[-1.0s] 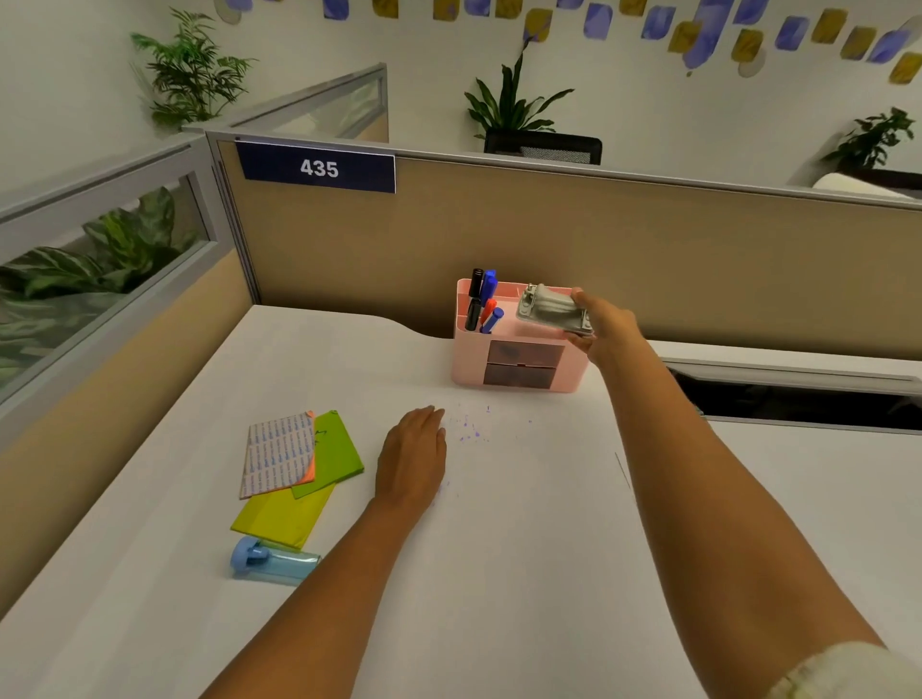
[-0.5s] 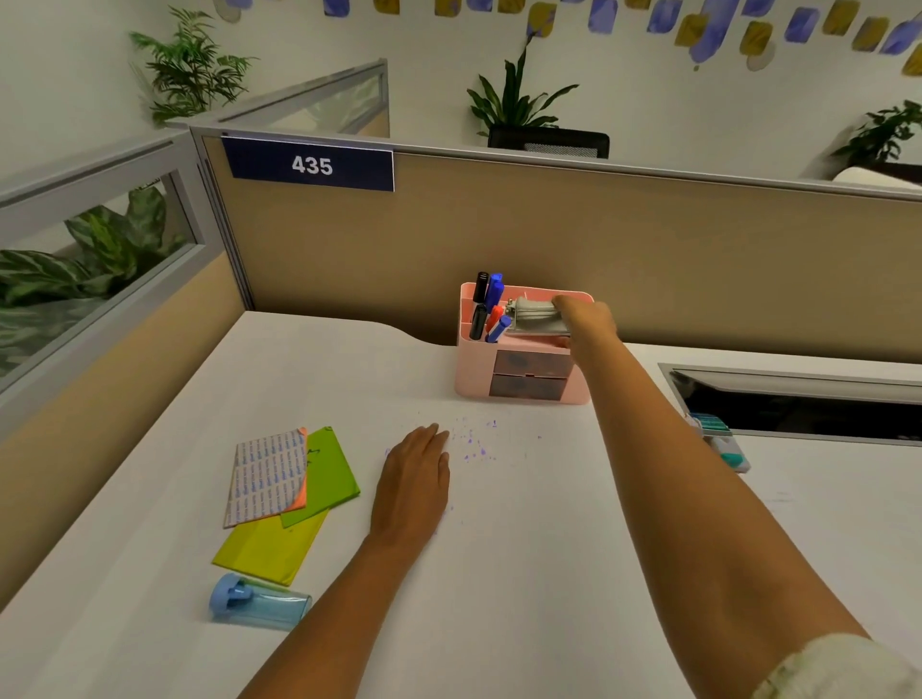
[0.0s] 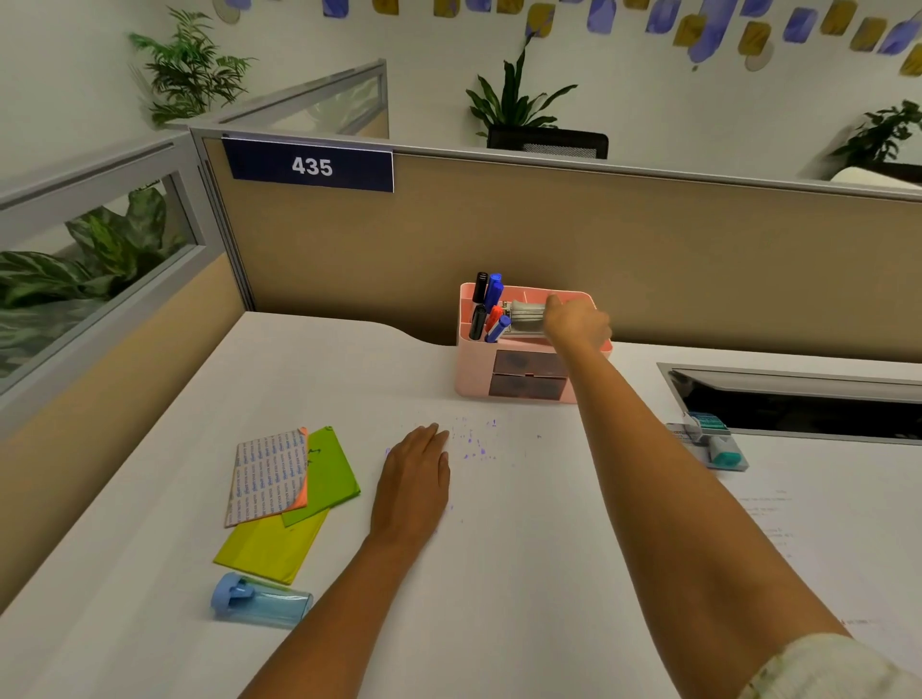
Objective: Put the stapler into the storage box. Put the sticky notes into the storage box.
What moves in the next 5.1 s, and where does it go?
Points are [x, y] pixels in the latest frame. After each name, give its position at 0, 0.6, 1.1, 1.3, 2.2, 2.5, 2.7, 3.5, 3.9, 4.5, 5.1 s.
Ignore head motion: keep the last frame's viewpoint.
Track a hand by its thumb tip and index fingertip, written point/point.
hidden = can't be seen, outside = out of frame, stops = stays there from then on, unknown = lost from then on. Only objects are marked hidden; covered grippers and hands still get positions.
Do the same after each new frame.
orange sticky note pad with patterned backing: [267, 476] [267, 476] [275, 465] [273, 467] [285, 443] hidden hidden hidden hidden hidden hidden
green sticky note pad: [326, 473] [326, 473] [326, 473] [325, 469] [331, 411] [292, 443] [271, 429] [286, 430] [351, 462] [449, 435] hidden
yellow sticky note pad: [269, 545] [269, 545] [269, 545] [269, 545] [269, 545] [269, 545] [271, 541] [370, 484] [395, 489] [446, 500] [458, 489]
left hand: [441, 476]/[441, 447] [421, 443]/[423, 420] [263, 485]/[247, 457] [269, 481]/[233, 466] [266, 440]/[274, 421] [276, 430]/[276, 421] [245, 425]/[245, 414] [251, 424]/[257, 408] [339, 426]/[353, 431] [431, 457]/[421, 429] [435, 451]/[428, 422]
right hand: [561, 291]/[575, 312] [584, 313]/[595, 314] [358, 474]/[381, 455] [325, 487]/[361, 456] [363, 442]/[367, 430] [328, 461]/[335, 442] [317, 481]/[347, 449] [408, 433]/[403, 419] [425, 419]/[432, 397] [474, 461]/[479, 432] [474, 458]/[458, 435]

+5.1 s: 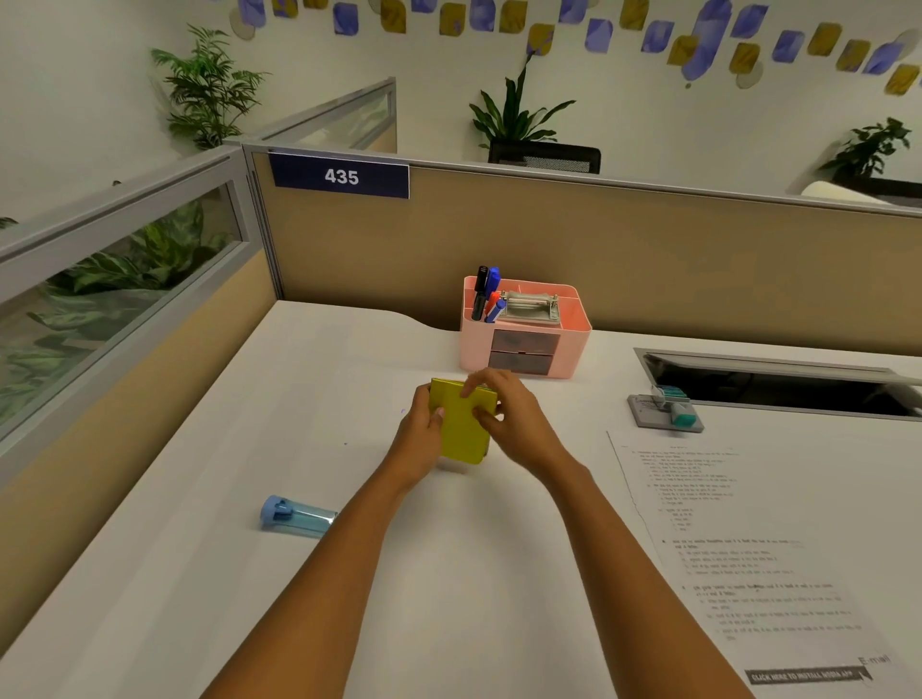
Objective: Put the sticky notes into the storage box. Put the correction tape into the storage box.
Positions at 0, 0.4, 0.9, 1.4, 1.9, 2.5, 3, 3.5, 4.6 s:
yellow sticky note pad: [462, 421] [531, 318] [582, 288] [573, 306] [568, 310] stops
blue correction tape: [298, 517] [298, 517] [298, 517] [298, 517] [298, 517] [298, 517] [321, 525] [495, 357] [552, 273]
left hand: [444, 401]/[438, 382] [454, 388]/[450, 366] [457, 396]/[454, 373] [456, 401]/[454, 378] [447, 404]/[448, 383] [383, 406]/[387, 406] [365, 403]/[372, 405] [393, 410]/[397, 403] [453, 386]/[446, 361]
right hand: [475, 407]/[462, 389] [561, 313]/[549, 297] [601, 268]/[597, 280] [578, 303]/[580, 319] [580, 310]/[587, 301] [387, 468]/[385, 451] [317, 515]/[318, 508] [482, 372]/[505, 331] [560, 269]/[561, 260]

